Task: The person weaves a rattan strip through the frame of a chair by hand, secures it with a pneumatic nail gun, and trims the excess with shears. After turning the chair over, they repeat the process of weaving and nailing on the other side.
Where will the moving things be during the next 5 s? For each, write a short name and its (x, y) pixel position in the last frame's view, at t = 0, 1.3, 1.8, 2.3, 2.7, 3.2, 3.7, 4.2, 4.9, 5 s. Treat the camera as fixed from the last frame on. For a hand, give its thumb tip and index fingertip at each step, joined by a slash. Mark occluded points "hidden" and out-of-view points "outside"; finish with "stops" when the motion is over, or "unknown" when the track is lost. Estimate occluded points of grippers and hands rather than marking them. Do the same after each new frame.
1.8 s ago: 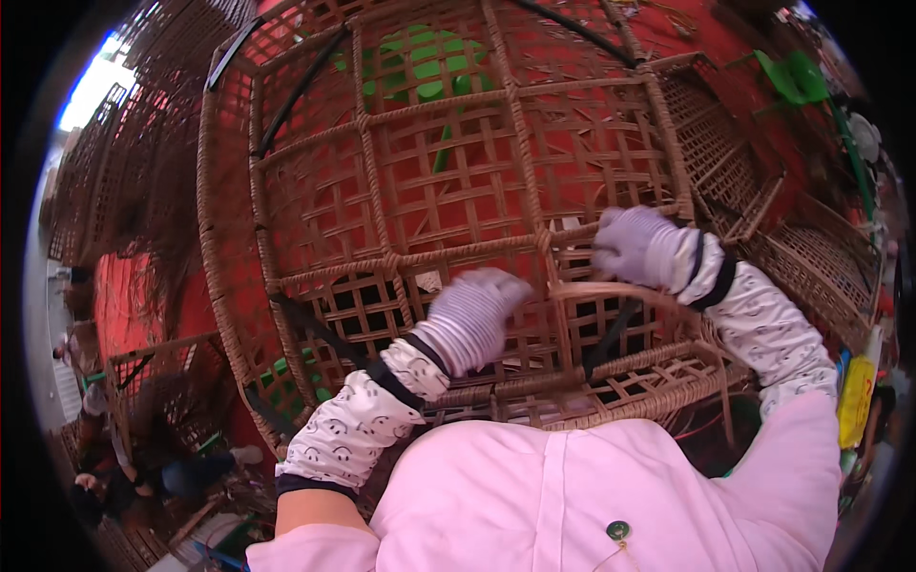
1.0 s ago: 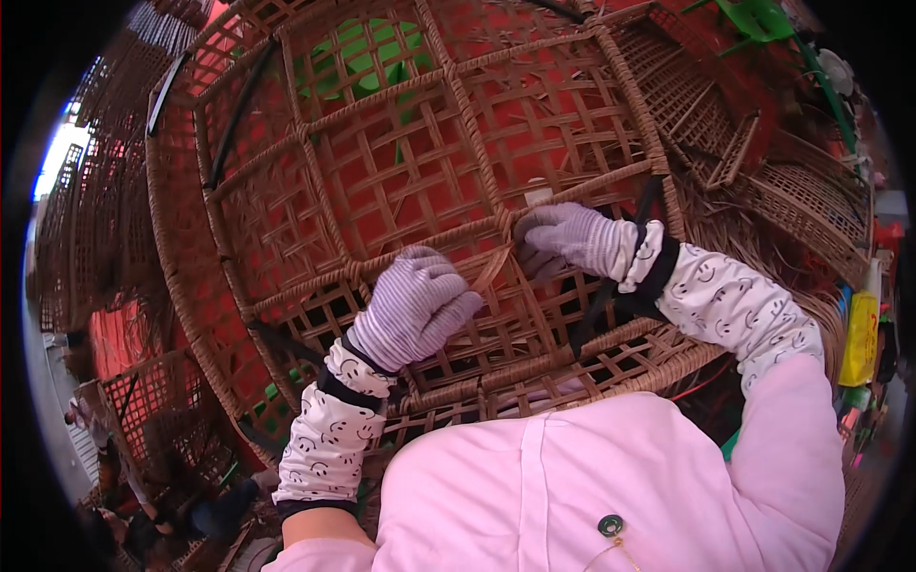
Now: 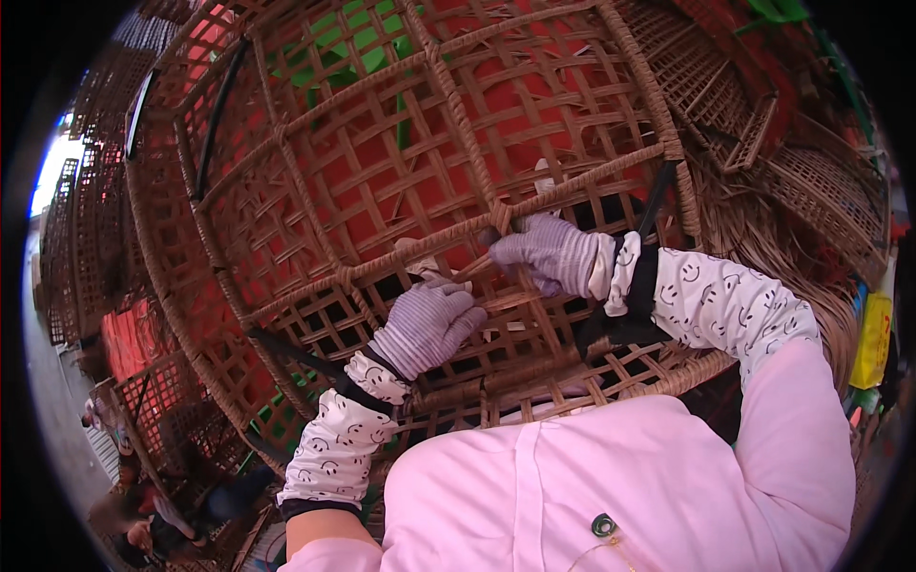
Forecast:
woven rattan chair frame: (394, 164) (397, 176) stops
rattan strip: (479, 266) (525, 307) (588, 281) (564, 327) (545, 309) (671, 416) (586, 365) (541, 320) (545, 340) (548, 338)
left hand: (480, 312)/(466, 307) (499, 335)/(486, 328) (507, 284)/(513, 261) (515, 355)/(496, 351) (522, 329)/(510, 327) (578, 350)/(593, 322) (516, 372)/(502, 365) (497, 344)/(507, 326) (514, 369)/(501, 362) (520, 361)/(505, 355)
right hand: (492, 248)/(502, 252) (509, 275)/(513, 269) (639, 319)/(655, 297) (609, 262)/(597, 251) (516, 300)/(514, 290) (731, 482)/(738, 471) (535, 313)/(534, 291) (578, 315)/(602, 287) (527, 310)/(529, 301) (527, 316)/(523, 313)

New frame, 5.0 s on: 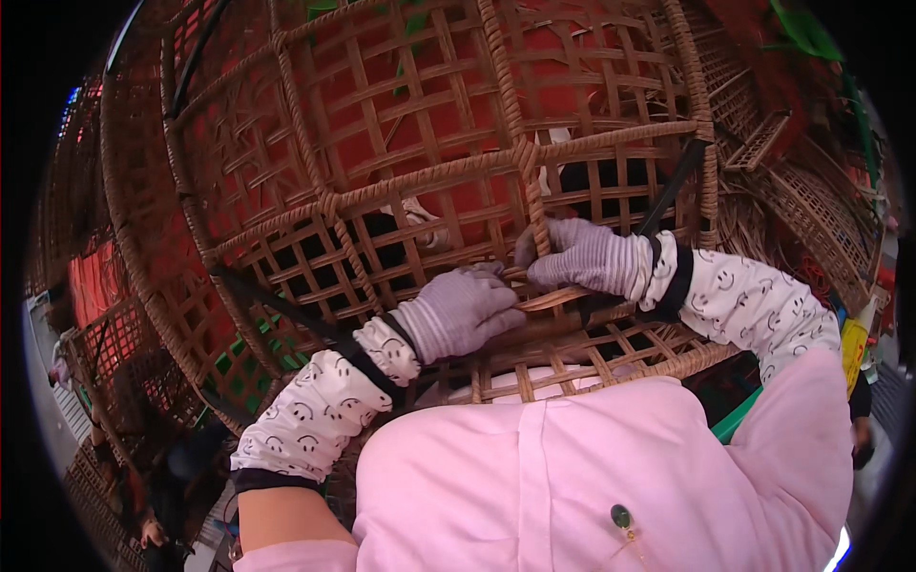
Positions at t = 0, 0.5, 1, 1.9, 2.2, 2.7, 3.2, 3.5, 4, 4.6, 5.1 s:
woven rattan chair frame: (404, 107) (404, 103) (409, 107) (410, 109) (414, 102) (410, 113) (413, 106) (422, 110) (412, 117) (405, 106) (423, 114)
rattan strip: (547, 299) (606, 329) (556, 312) (602, 377) (556, 312) (546, 322) (551, 281) (583, 367) (564, 309) (605, 359) (537, 228)
left hand: (514, 321)/(496, 313) (565, 321)/(586, 278) (512, 336)/(496, 329) (573, 361)/(591, 338) (512, 343)/(507, 334) (509, 348)/(506, 338) (506, 293)/(523, 279) (544, 356)/(547, 336) (518, 344)/(521, 331) (564, 335)/(582, 316) (517, 345)/(518, 342)
right hand: (528, 271)/(521, 268) (665, 404)/(661, 357) (551, 287)/(541, 260) (635, 445)/(620, 407) (575, 281)/(567, 259) (534, 289)/(531, 275) (624, 333)/(635, 312) (631, 415)/(623, 394) (556, 325)/(545, 299) (631, 414)/(659, 399) (575, 310)/(558, 287)

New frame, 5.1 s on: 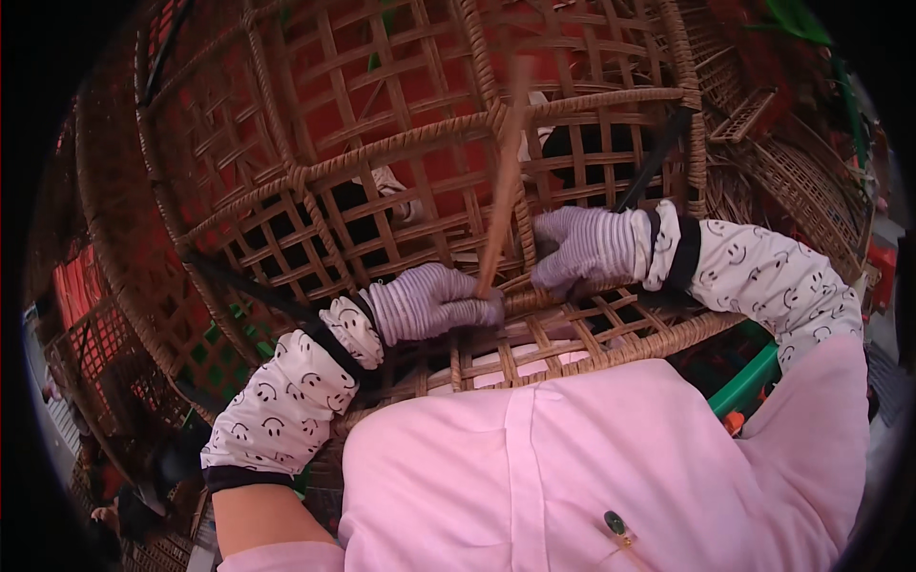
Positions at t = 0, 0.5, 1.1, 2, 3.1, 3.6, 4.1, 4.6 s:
woven rattan chair frame: (379, 83) (374, 92) (369, 85) (404, 106) (620, 116) (594, 111) (620, 99) (617, 102)
rattan strip: (504, 193) (478, 178) (396, 179) (411, 325) hidden hidden hidden hidden
left hand: (488, 316)/(490, 314) (489, 284)/(477, 296) (476, 265)/(468, 278) (391, 412)/(359, 397) outside (635, 187)/(641, 137) (650, 144)/(655, 113) (614, 153)/(601, 126)
right hand: (548, 277)/(529, 255) (553, 287)/(533, 282) (547, 303)/(536, 278) (537, 320)/(539, 291) (642, 259)/(618, 242) (689, 170)/(663, 143) (716, 174)/(700, 141) (727, 286)/(727, 252)

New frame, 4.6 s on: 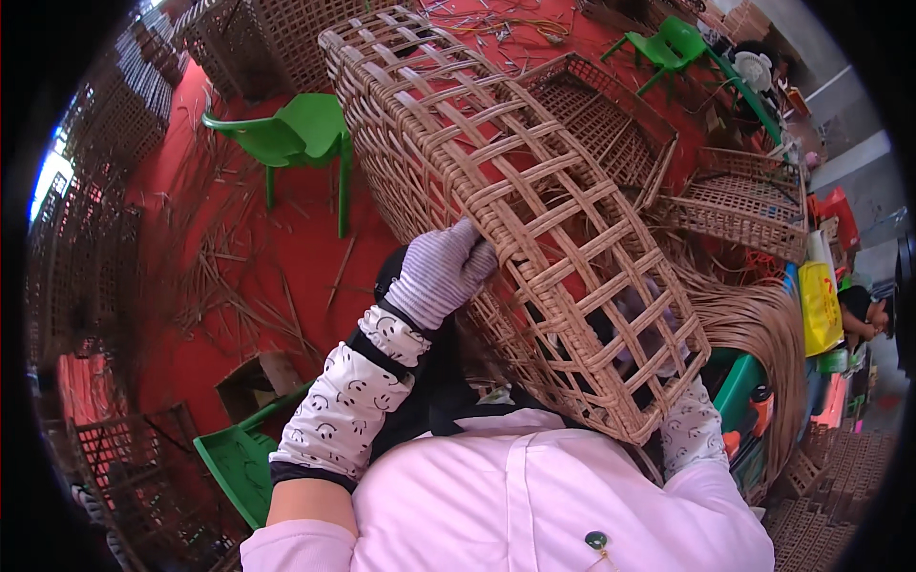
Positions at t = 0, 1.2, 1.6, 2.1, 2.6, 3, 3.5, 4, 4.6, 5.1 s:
woven rattan chair frame: (501, 214) (504, 217) (500, 217) (498, 216) (492, 210) (492, 211) (493, 215) (495, 216) (462, 193) (451, 191)
left hand: (496, 246)/(488, 233) (469, 261)/(467, 243) (468, 259)/(464, 243) (471, 261)/(468, 247) (465, 263)/(469, 243) (470, 265)/(473, 244) (467, 264)/(474, 239) (470, 266)/(477, 242) (508, 252)/(494, 246) (524, 251)/(504, 246)
right hand: (650, 311)/(638, 286) (557, 253)/(562, 225) (571, 301)/(571, 270) (573, 242)/(560, 228) (566, 240)/(551, 233) (557, 233)/(542, 226) (554, 227)/(538, 221) (569, 221)/(555, 216) (519, 259)/(527, 209) (507, 241)/(515, 220)

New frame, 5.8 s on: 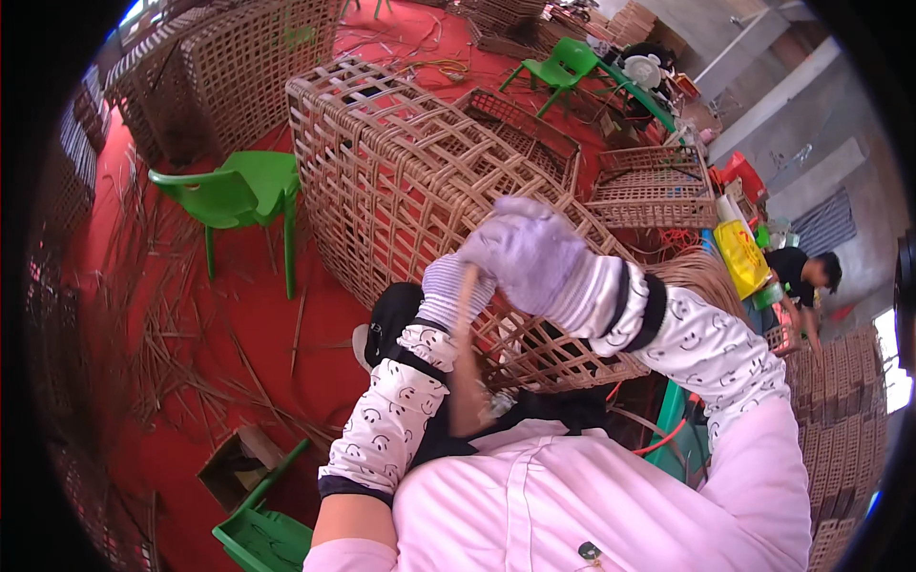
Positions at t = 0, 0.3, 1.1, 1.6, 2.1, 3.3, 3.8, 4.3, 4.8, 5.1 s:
woven rattan chair frame: (444, 214) (472, 231) (518, 224) (512, 225) (497, 236) (542, 242) (487, 235) (467, 235) stops
rattan strip: (465, 336) (399, 282) (518, 128) (576, 190) (547, 206) (564, 298) (599, 296) (596, 315) (608, 331) (606, 329)
orange pneumatic nail gun: (716, 339) (716, 339) (716, 339) (716, 339) (716, 339) (703, 381) (724, 359) (692, 291) (688, 285) (681, 278)
left hand: (488, 267)/(482, 259) (456, 268)/(473, 262) (500, 201)/(492, 258) (563, 249)/(550, 298) (542, 271)/(542, 316) (550, 322)/(550, 318) (568, 330)/(557, 324) (579, 328)/(562, 329) (584, 338)/(570, 337) (588, 335)/(571, 337)
right hand: (483, 268)/(462, 253) (468, 299)/(453, 306) (553, 302)/(570, 252) (585, 266)/(586, 219) (562, 256)/(561, 237) (698, 366)/(723, 355) (722, 354)/(721, 349) (695, 330)/(687, 296) (690, 318)/(675, 299) (689, 301)/(670, 285)

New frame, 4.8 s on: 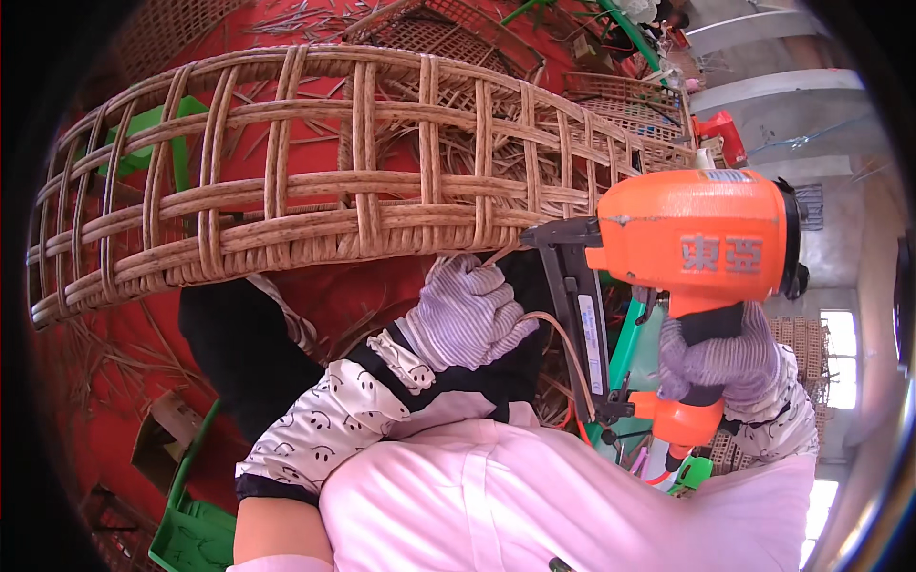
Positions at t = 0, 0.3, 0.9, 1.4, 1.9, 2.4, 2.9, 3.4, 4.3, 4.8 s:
woven rattan chair frame: (351, 169) (352, 167) (357, 172) (339, 162) (465, 158) (484, 194) (484, 190) (457, 178) (459, 165) (496, 168)
rattan strip: (551, 320) (549, 316) (556, 324) (565, 319) (508, 384) (506, 300) (500, 174) (487, 41) (534, 45) (495, 64)
orange pneumatic nail gun: (680, 293) (678, 291) (683, 276) (688, 255) (681, 337) (660, 353) stops
pink-handled shears: hidden hidden hidden hidden hidden (672, 368) (624, 440) (659, 432) (528, 187) (685, 369)
left hand: (516, 324)/(497, 321) (523, 320)/(498, 319) (527, 324)/(505, 323) (530, 324)/(507, 318) (485, 314)/(517, 290) (406, 144)/(430, 110) (413, 110)/(415, 97) (502, 122)/(478, 124) (514, 121)/(499, 129) (501, 202)/(504, 144)
right hand: (679, 367)/(662, 320) (691, 355)/(663, 306) (709, 343)/(689, 338) (691, 329)/(663, 282) (668, 337)/(673, 322) (677, 366)/(663, 371) (622, 439)/(626, 444) (654, 425)/(657, 419) (538, 218)/(561, 171) (669, 372)/(688, 367)

